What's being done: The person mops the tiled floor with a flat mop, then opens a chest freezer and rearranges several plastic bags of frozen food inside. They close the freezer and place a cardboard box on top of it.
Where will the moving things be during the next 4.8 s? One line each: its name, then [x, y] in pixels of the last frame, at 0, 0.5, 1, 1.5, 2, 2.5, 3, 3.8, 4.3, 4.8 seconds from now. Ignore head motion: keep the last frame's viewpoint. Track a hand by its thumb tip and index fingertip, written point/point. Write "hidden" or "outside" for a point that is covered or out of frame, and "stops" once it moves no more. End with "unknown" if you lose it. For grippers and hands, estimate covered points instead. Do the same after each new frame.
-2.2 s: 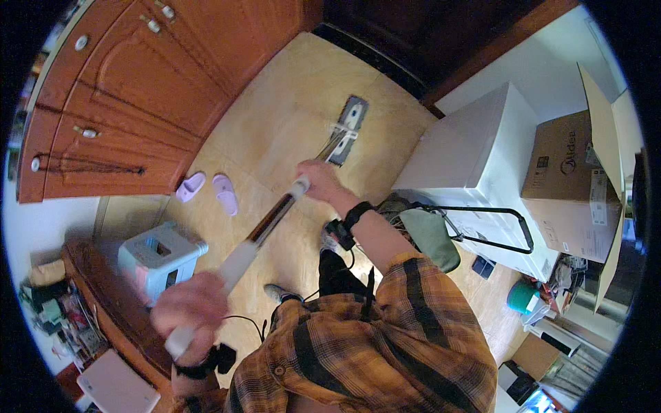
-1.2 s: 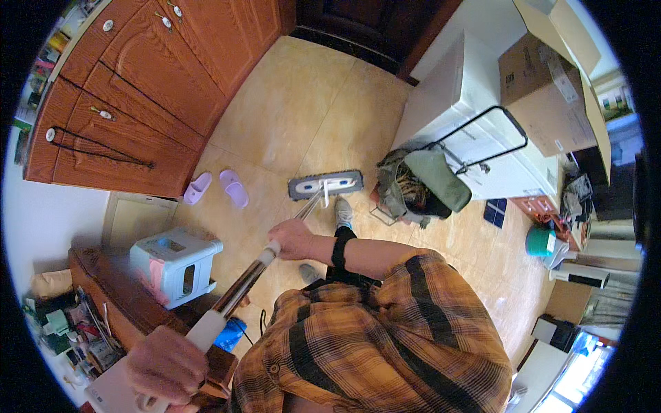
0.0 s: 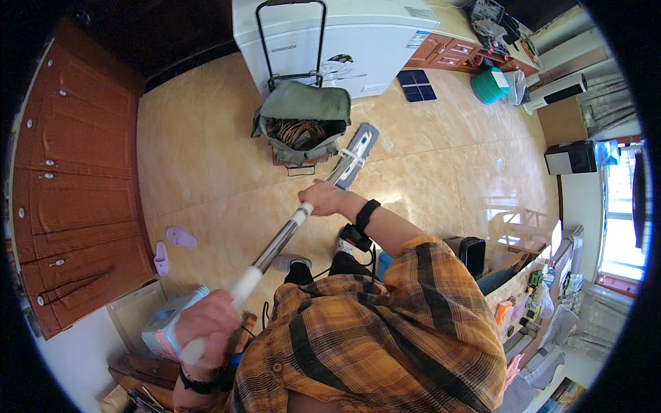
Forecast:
flat mop with metal pole: [305, 211] [394, 168] [418, 141] [466, 119] [512, 112] [524, 113] [541, 86] [534, 63] [528, 57] [527, 57]
left hand: [230, 317]/[227, 322] [414, 270]/[406, 278] [473, 195]/[466, 196] [496, 129]/[492, 117] [549, 129]/[549, 120] [521, 97]/[521, 80] [424, 28]/[411, 6] stops
right hand: [310, 214]/[307, 205] [363, 171]/[364, 169] [377, 154]/[380, 151] [435, 134]/[435, 134] [479, 123]/[479, 120] [519, 102]/[518, 105] [531, 80]/[529, 83] [527, 62]/[525, 65] [519, 56]/[518, 59] [517, 56]/[517, 60]

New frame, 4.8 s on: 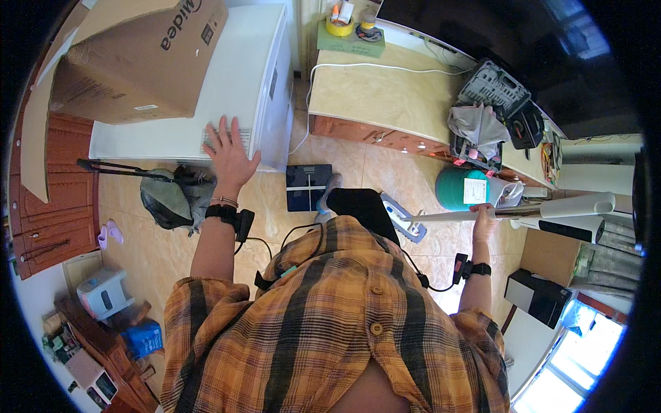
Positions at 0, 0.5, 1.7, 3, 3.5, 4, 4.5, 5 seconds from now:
flat mop with metal pole: [499, 213] [495, 209] [340, 267] [298, 268] [300, 254] [331, 260] [304, 266] [282, 263]
right hand: [481, 204]/[477, 209] [474, 204]/[472, 206] [316, 248]/[316, 242] [305, 262]/[303, 253] [298, 242]/[301, 234] [327, 251]/[330, 242] [302, 253]/[306, 246] [276, 243]/[281, 236]

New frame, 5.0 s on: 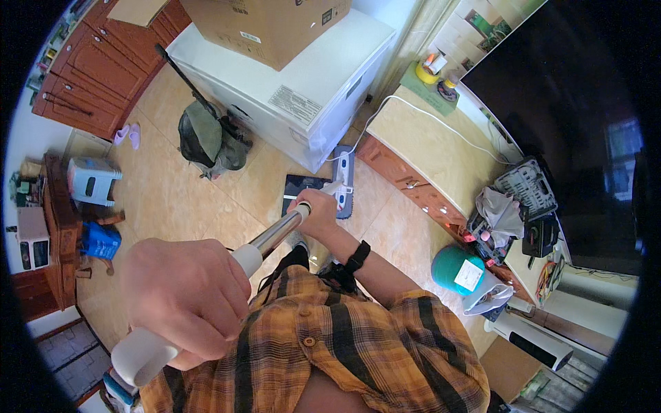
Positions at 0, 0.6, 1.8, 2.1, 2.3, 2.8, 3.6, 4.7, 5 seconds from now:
flat mop with metal pole: [302, 211] [284, 179] [345, 233] [381, 242] [394, 245] [390, 268] [374, 251] [435, 267] [420, 259]
left hand: [226, 360]/[195, 335] [149, 264]/[131, 246] [249, 271]/[231, 279] [316, 263]/[301, 268] [349, 262]/[333, 266] [381, 318]/[348, 313] [376, 374]/[329, 369] [203, 226]/[204, 225] [201, 220]/[202, 219]
right hand: [290, 209]/[298, 206] [286, 192]/[293, 186] [330, 235]/[336, 230] [363, 240]/[368, 234] [375, 240]/[379, 235] [356, 259]/[361, 255] [339, 241]/[345, 235] [415, 259]/[418, 262] [400, 255]/[404, 258]

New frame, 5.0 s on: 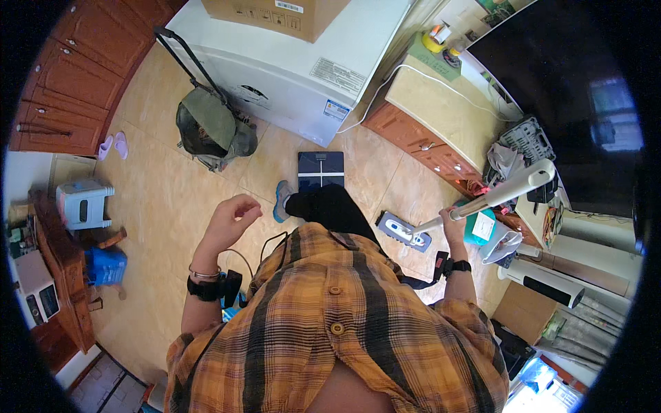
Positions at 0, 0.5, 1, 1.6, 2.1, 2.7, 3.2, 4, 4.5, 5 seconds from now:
flat mop with metal pole: [460, 213] [447, 212] [444, 213] [378, 213] [352, 257] [324, 294] [240, 353] [224, 327] [293, 318] [426, 280]
left hand: [259, 211]/[257, 210] [257, 207]/[257, 207] [267, 203]/[265, 203] [335, 196]/[345, 164] [318, 351]/[288, 342] outside outside outside [182, 391]/[190, 394] [403, 354]/[398, 356]
right hand: [442, 212]/[445, 214] [432, 212]/[435, 214] [428, 212]/[431, 214] [380, 222]/[385, 218] [337, 257]/[343, 248] [307, 271]/[310, 264] [242, 332]/[244, 325] [231, 309]/[229, 300] [293, 304]/[294, 297] [405, 258]/[406, 253]

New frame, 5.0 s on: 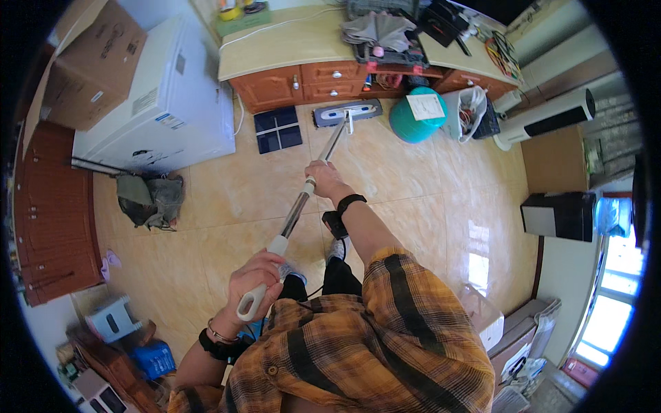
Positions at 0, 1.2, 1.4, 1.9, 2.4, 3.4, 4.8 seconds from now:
flat mop with metal pole: [309, 187] [430, 192] [430, 178] [471, 128] [500, 136] [509, 139] [511, 116]
left hand: [280, 287]/[269, 291] [427, 277]/[416, 263] [433, 253]/[449, 231] [528, 128]/[517, 120] [585, 133]/[574, 151] [595, 157]/[587, 178] [604, 140]/[601, 151]
right hand: [310, 186]/[306, 180] [402, 189]/[404, 184] [403, 185]/[402, 181] [431, 149]/[434, 144] [453, 160]/[450, 155] [462, 157]/[460, 153] [455, 137]/[453, 133]

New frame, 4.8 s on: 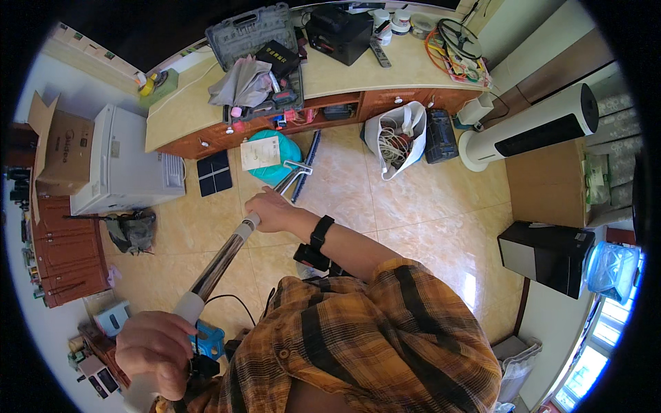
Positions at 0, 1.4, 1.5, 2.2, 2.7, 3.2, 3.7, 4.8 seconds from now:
flat mop with metal pole: [249, 224] [249, 225] [241, 231] [245, 219] [245, 201] [239, 257] [249, 206] [260, 228]
left hand: [177, 367]/[171, 368] [187, 381]/[175, 359] [185, 385]/[172, 363] [177, 369]/[157, 354] [171, 286]/[157, 299] [141, 354]/[134, 359] [189, 310]/[176, 320] [148, 332]/[149, 338]
right hand: [256, 223]/[256, 218] [268, 217]/[271, 211] [262, 223]/[264, 216] [274, 202]/[277, 200] [269, 190]/[268, 185] [268, 248]/[266, 241] [268, 196]/[270, 192] [268, 224]/[268, 219]

